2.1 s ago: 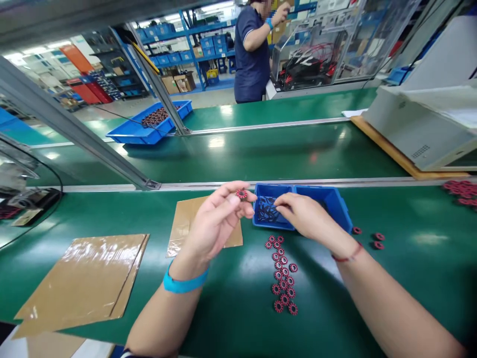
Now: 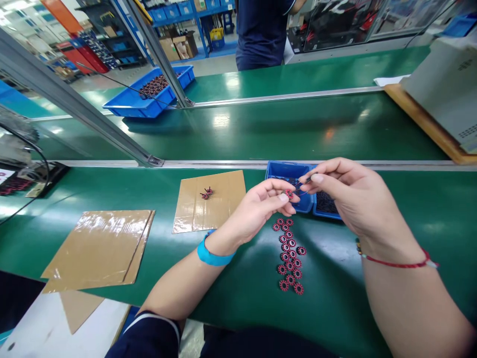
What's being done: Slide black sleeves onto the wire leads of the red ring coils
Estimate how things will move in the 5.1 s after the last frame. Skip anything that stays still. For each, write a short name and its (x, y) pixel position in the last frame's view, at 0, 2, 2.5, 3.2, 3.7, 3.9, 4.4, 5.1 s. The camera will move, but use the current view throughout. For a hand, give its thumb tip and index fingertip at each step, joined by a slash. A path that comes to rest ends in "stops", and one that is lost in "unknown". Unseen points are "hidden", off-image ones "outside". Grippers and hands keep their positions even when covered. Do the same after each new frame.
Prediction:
red ring coil with wire leads: (289, 194) (262, 175) (274, 186) (284, 195) (263, 183) (225, 192) (202, 204) (208, 200)
short black sleeve: hidden hidden (290, 179) (297, 186) hidden hidden hidden hidden
left hand: (292, 196)/(294, 191) (261, 172)/(264, 175) (275, 178)/(277, 187) (285, 185)/(285, 194) (268, 183)/(271, 178) (230, 192)/(228, 189) (208, 207)/(208, 206) (280, 281)/(284, 264)
right hand: (309, 175)/(312, 176) (266, 194)/(268, 187) (300, 165)/(301, 171) (306, 177)/(304, 180) (328, 189)/(325, 189) (312, 196)/(309, 195) (307, 194)/(306, 198) (313, 192)/(310, 193)

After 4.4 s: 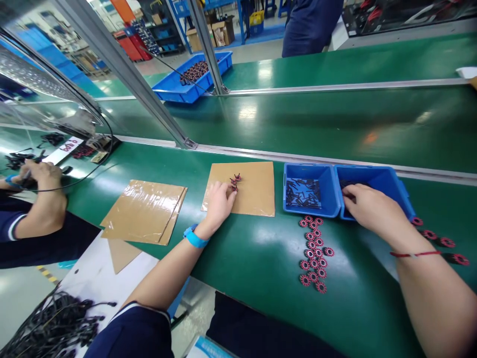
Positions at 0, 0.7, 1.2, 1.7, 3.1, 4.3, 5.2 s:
red ring coil with wire leads: (304, 265) (304, 265) (323, 237) (320, 240) (320, 239) (315, 231) (317, 235)
thin black sleeve: hidden (351, 195) (346, 230) (338, 236) (325, 234) hidden hidden
left hand: (235, 192)/(235, 191) (301, 275)/(307, 261) (329, 242)/(330, 235) (323, 242)/(330, 241) (322, 242)/(325, 236) (316, 231)/(319, 225) (314, 231)/(324, 234)
right hand: (343, 195)/(340, 200) (356, 193)/(352, 194) (349, 224)/(350, 229) (343, 227)/(343, 231) (329, 231)/(330, 241) (321, 237)/(310, 225) (329, 230)/(323, 227)

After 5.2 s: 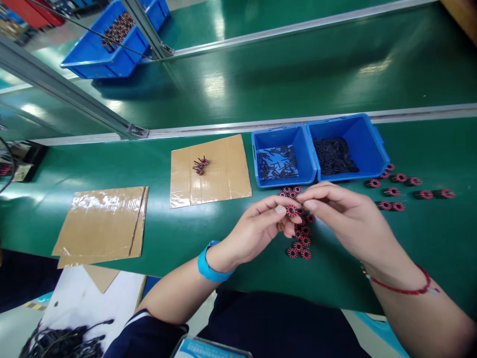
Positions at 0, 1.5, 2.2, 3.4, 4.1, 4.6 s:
red ring coil with wire leads: (291, 211) (258, 183) (252, 179) (289, 211) stops
left hand: (288, 208)/(299, 208) (255, 181)/(261, 181) (247, 176)/(251, 176) (286, 208)/(290, 209) stops
right hand: (305, 201)/(298, 200) (297, 172)/(292, 175) (279, 161)/(278, 165) (314, 192)/(308, 192) stops

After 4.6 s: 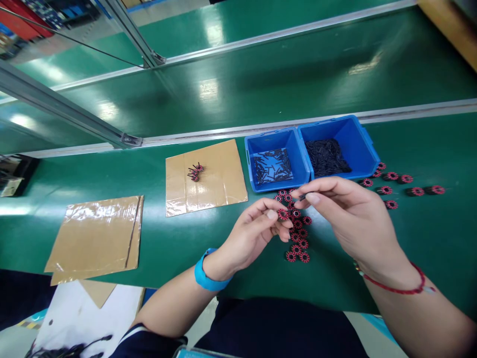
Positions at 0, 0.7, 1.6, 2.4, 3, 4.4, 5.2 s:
red ring coil with wire leads: (283, 215) (280, 214) (284, 216) (284, 215) (282, 211) (284, 217) (206, 184)
left hand: (278, 211)/(284, 212) (277, 211)/(284, 210) (280, 210)/(287, 212) (282, 211)/(287, 214) (281, 212)/(286, 205) (288, 219)/(285, 213) (211, 186)/(210, 184)
right hand: (305, 194)/(299, 193) (304, 195)/(298, 191) (303, 201)/(293, 196) (311, 208)/(299, 207) (318, 198)/(314, 193) (295, 215)/(289, 219) (318, 159)/(316, 153)

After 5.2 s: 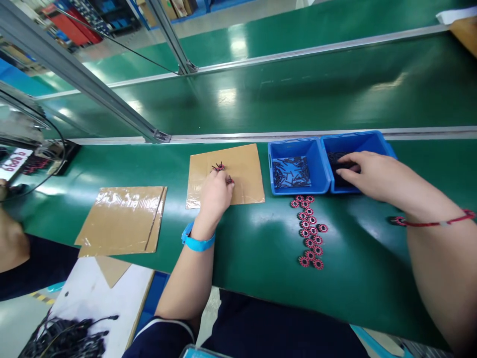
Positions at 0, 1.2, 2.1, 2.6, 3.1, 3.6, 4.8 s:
red ring coil with wire leads: (229, 181) (219, 177) stops
red ring coil with wire leads: (304, 233) (305, 229) (300, 225) (303, 227) (301, 226) (299, 220) (290, 212)
thin black sleeve: hidden hidden (323, 212) (322, 215) (315, 219) (315, 211) hidden
left hand: (229, 184)/(229, 182) (312, 234)/(313, 228) (309, 224)/(309, 222) (312, 227)/(311, 223) (313, 230)/(313, 222) (308, 223)/(310, 216) (299, 212)/(298, 202)
right hand: (338, 169)/(335, 163) (341, 199)/(340, 206) (328, 206)/(332, 211) (327, 208)/(331, 215) (318, 214)/(321, 222) (322, 211)/(316, 209) (321, 206)/(311, 197)

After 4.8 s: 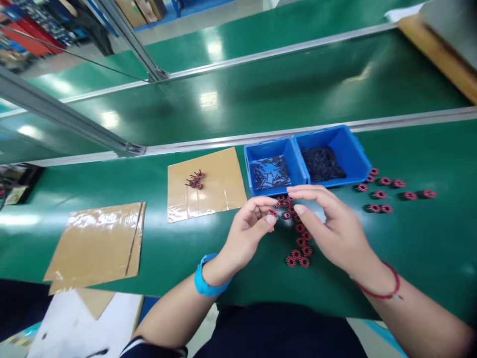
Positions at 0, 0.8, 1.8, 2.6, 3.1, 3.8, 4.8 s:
red ring coil with wire leads: (272, 215) (277, 215) (279, 217) (248, 196) (244, 192) (262, 206) (267, 211)
short black sleeve: hidden hidden hidden hidden hidden (272, 188) (276, 201)
left hand: (277, 215)/(276, 205) (277, 216)/(275, 212) (283, 218)/(279, 215) (244, 191)/(250, 192) (239, 187)/(244, 190) (259, 201)/(264, 203) (264, 204)/(272, 208)
right hand: (297, 207)/(287, 199) (288, 213)/(284, 207) (296, 214)/(296, 218) (277, 176)/(272, 177) (270, 181)/(270, 184) (272, 183)/(275, 181) (282, 195)/(279, 194)

